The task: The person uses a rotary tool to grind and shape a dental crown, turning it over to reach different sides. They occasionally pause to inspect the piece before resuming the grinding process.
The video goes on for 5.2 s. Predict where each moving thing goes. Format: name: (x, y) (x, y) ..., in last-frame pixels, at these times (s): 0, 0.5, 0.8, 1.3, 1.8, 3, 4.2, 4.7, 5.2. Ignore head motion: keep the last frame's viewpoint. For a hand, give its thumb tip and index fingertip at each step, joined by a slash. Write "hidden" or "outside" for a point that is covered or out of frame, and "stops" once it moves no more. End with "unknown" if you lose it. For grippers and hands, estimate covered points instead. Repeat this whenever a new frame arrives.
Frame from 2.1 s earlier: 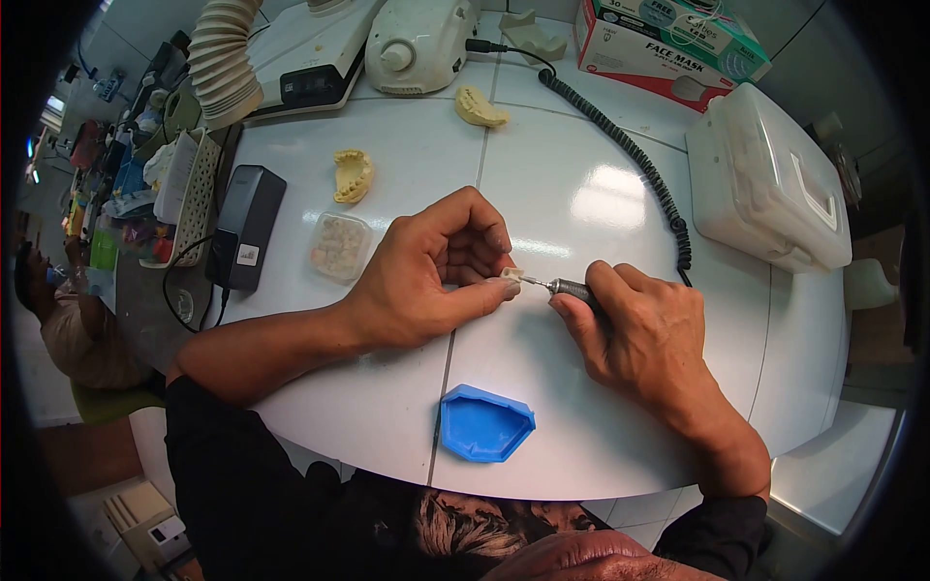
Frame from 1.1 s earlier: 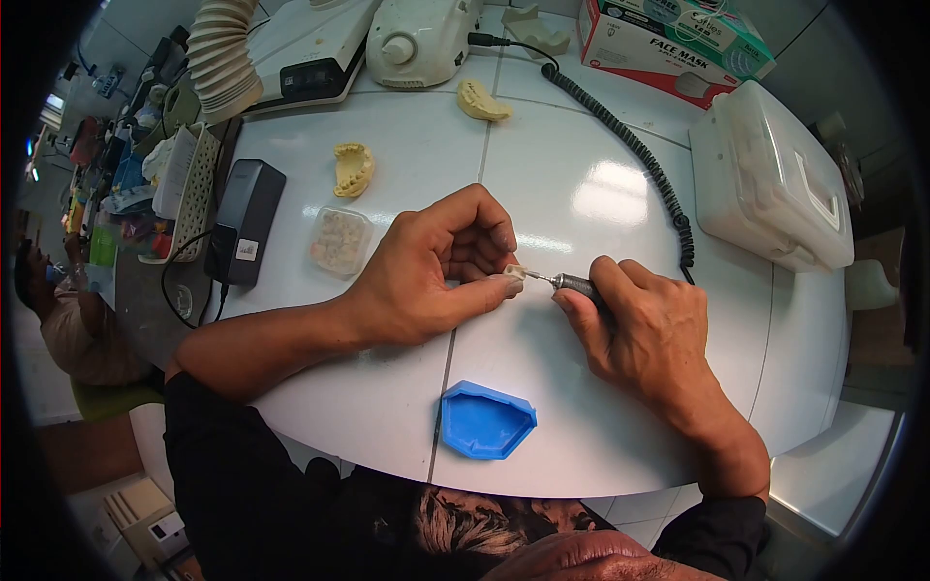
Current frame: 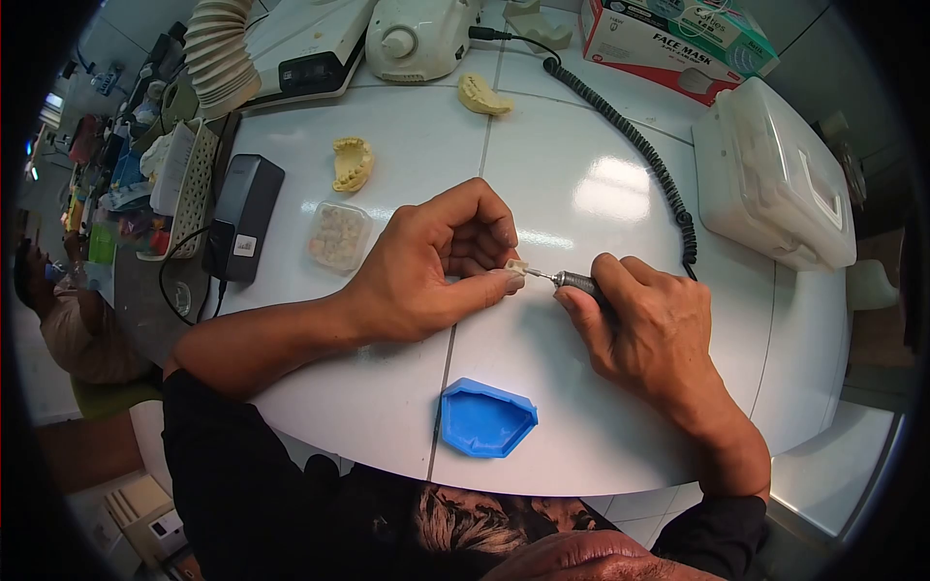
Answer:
left hand: (513, 294)/(505, 244) (513, 292)/(505, 243) (512, 293)/(505, 244) (512, 293)/(505, 244) (514, 293)/(511, 245) (515, 282)/(519, 258) stops

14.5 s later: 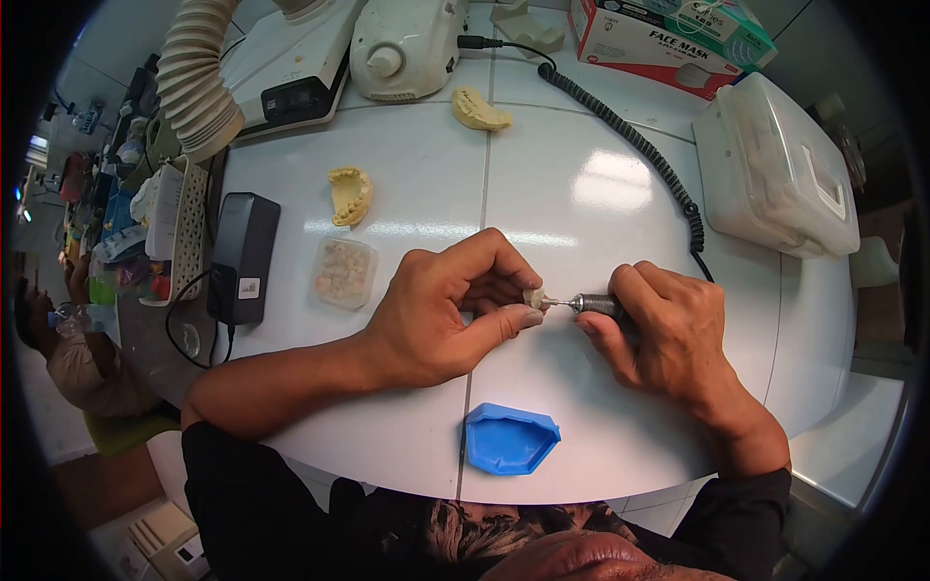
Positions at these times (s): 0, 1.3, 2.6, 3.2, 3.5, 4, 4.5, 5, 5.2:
left hand: (522, 316)/(524, 286) (522, 312)/(530, 283) (522, 306)/(526, 277) (519, 308)/(525, 281) (520, 308)/(526, 280) (520, 320)/(518, 294) (525, 333)/(518, 305) stops

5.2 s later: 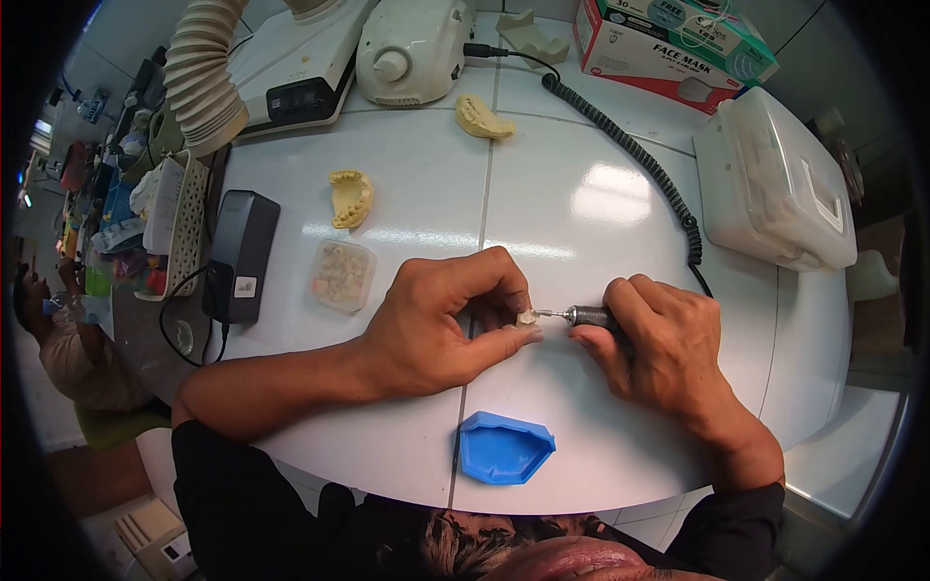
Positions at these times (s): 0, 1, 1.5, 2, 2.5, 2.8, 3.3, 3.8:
left hand: (525, 341)/(512, 314) (523, 341)/(512, 314) (521, 336)/(512, 312) (516, 332)/(519, 298) (518, 332)/(520, 302) (521, 327)/(530, 298) (514, 319)/(535, 301) (521, 326)/(534, 293)

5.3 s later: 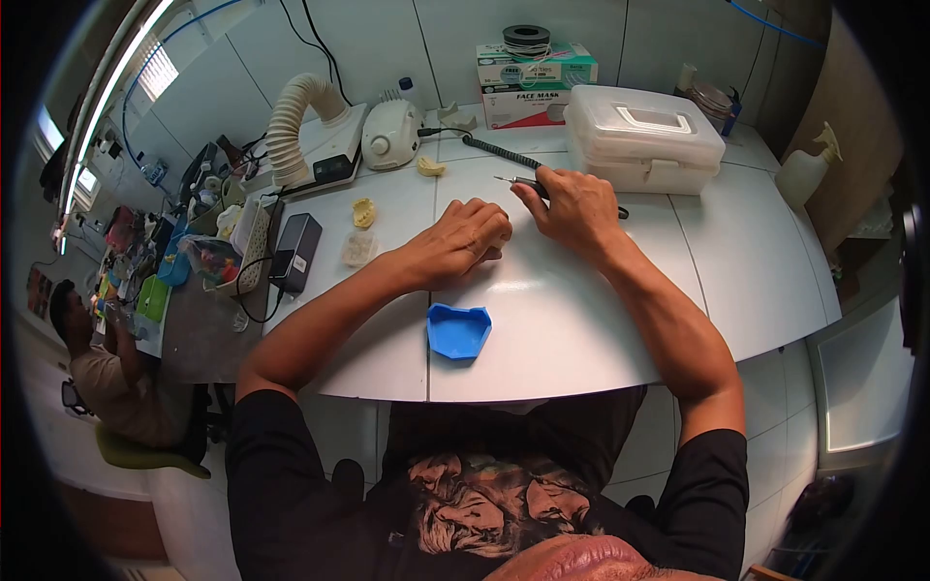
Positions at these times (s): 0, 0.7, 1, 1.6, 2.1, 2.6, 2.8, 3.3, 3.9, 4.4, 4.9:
left hand: (492, 247)/(501, 234) (473, 198)/(481, 184) (477, 200)/(484, 186) (484, 209)/(488, 191) (483, 204)/(490, 190) (482, 211)/(487, 198) (480, 214)/(483, 199) (477, 226)/(475, 207) (468, 201)/(476, 194) (467, 200)/(477, 195) (473, 208)/(476, 192)

